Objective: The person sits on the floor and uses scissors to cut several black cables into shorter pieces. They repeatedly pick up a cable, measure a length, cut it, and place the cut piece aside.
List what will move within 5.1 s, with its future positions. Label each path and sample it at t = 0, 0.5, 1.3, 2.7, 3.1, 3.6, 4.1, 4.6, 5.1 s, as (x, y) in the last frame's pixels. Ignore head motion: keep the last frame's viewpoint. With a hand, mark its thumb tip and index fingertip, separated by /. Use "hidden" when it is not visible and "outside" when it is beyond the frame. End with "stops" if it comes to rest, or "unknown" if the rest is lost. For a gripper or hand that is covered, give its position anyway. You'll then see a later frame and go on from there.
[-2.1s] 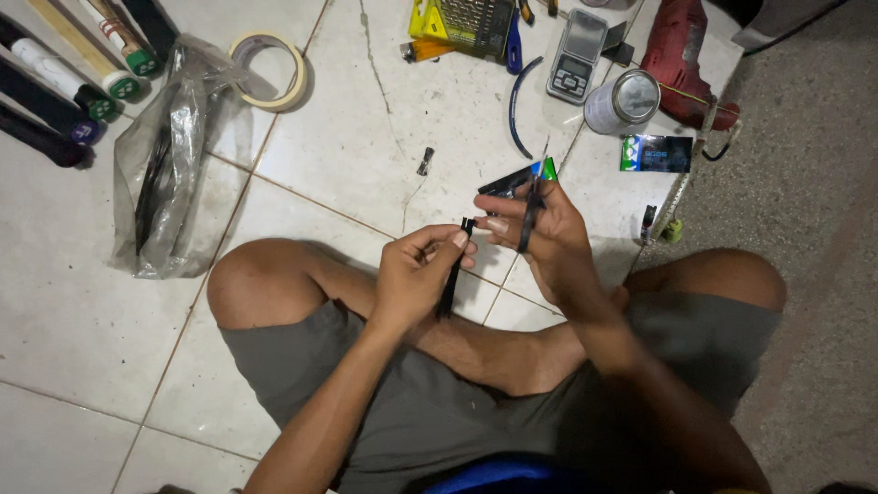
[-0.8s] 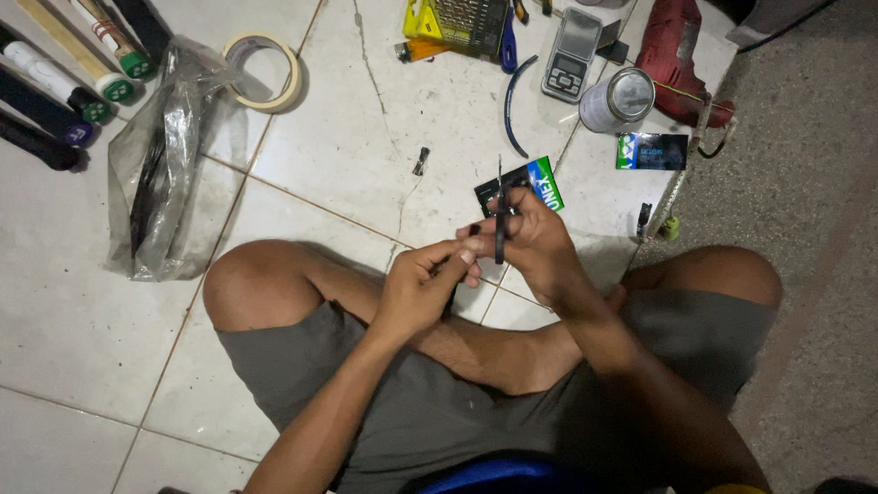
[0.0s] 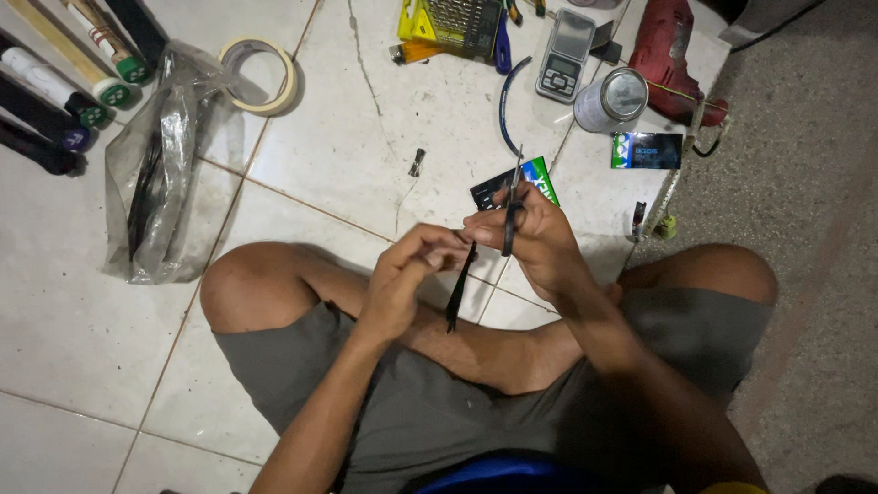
black-handled scissors: (512, 203) (522, 205) (511, 275) (507, 275) (506, 276) (534, 248) (490, 234) (509, 220) (540, 202)
bundle of thin black cables: (462, 279) (457, 274) (456, 280) (456, 287) (456, 287) (447, 284) (457, 297) (462, 288) (485, 266)
left hand: (440, 254)/(458, 246) (437, 258)/(469, 244) (459, 275)/(466, 246) (462, 279)/(469, 250) (464, 279)/(470, 252) (452, 268)/(447, 215) (464, 282)/(459, 219) (467, 283)/(464, 221) (471, 291)/(479, 236)
right hand: (476, 235)/(498, 198) (485, 234)/(500, 190) (531, 314)/(551, 290) (521, 312)/(544, 289) (520, 311)/(545, 288) (529, 295)/(510, 254) (467, 272)/(476, 230) (475, 250)/(496, 211) (499, 228)/(521, 188)

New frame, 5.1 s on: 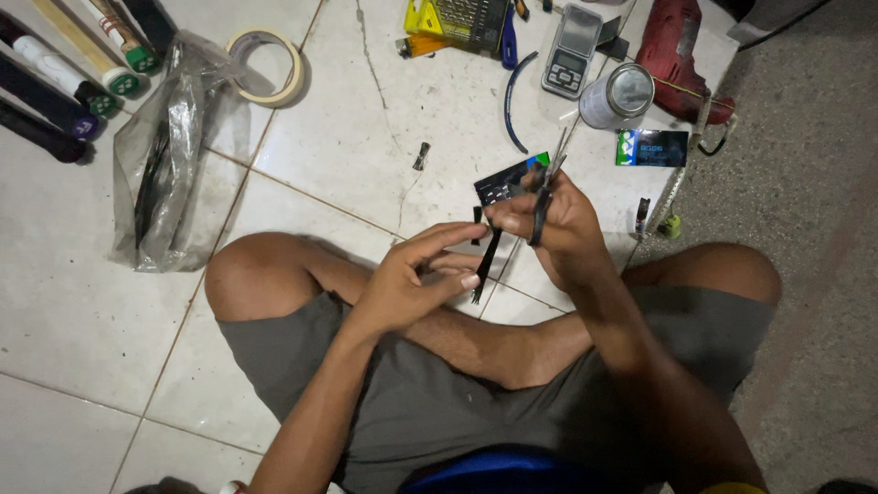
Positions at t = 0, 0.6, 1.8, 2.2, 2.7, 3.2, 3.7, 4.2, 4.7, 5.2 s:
black-handled scissors: (545, 195) (547, 207) (515, 199) (529, 196) (512, 200) (512, 199) (526, 193) (516, 214) (512, 218) (523, 202)
bundle of thin black cables: (488, 258) (489, 273) (466, 256) (457, 253) (463, 261) (468, 266) (454, 263) (452, 263) (454, 266) (456, 275)
left hand: (474, 282)/(483, 228) (456, 246)/(472, 231) (469, 233)/(475, 227) (457, 230)/(465, 226) (464, 234)/(472, 231) (465, 235)/(473, 228) (462, 236)/(469, 229) (453, 230)/(461, 229) (459, 232)/(466, 231) (464, 239)/(472, 240)
right hand: (503, 220)/(525, 181) (501, 237)/(515, 195) (478, 223)/(512, 186) (483, 214)/(515, 186) (473, 225)/(504, 192) (471, 221)/(503, 192) (485, 218)/(502, 188) (474, 249)/(504, 199) (472, 250)/(501, 202) (480, 228)/(495, 194)

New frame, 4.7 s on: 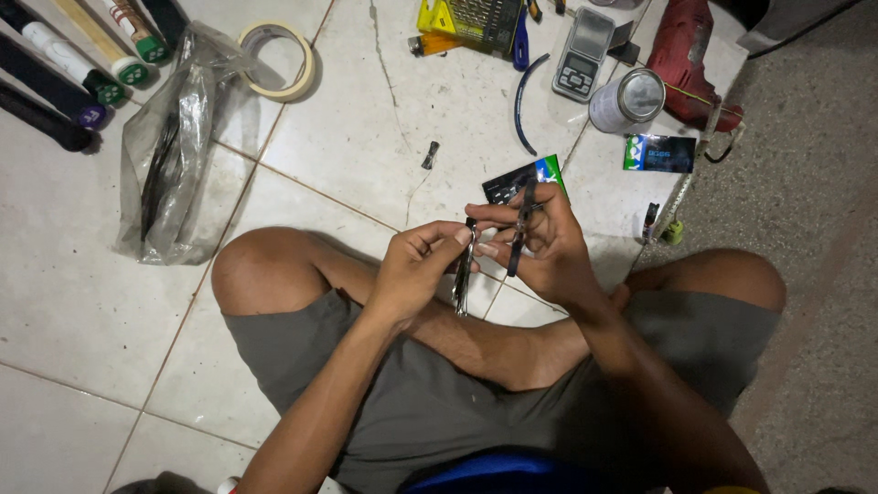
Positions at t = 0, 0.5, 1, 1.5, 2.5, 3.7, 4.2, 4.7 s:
black-handled scissors: (524, 220) (535, 204) (539, 199) (538, 196) (542, 205) (518, 272) stops
bundle of thin black cables: (464, 266) (465, 275) (480, 271) (481, 250) (473, 257) (478, 270) (470, 268) (471, 267)
left hand: (470, 233)/(477, 232) (474, 240)/(483, 241) (469, 242)/(486, 234) (489, 256)/(494, 242) (457, 247)/(490, 236) (482, 276)/(493, 250) (475, 273)/(488, 246) (475, 274)/(486, 243)
right hand: (483, 251)/(514, 204) (492, 229)/(506, 195) (496, 229)/(515, 193) (502, 220)/(530, 187) (511, 248)/(513, 193) (527, 311)/(547, 285) stops

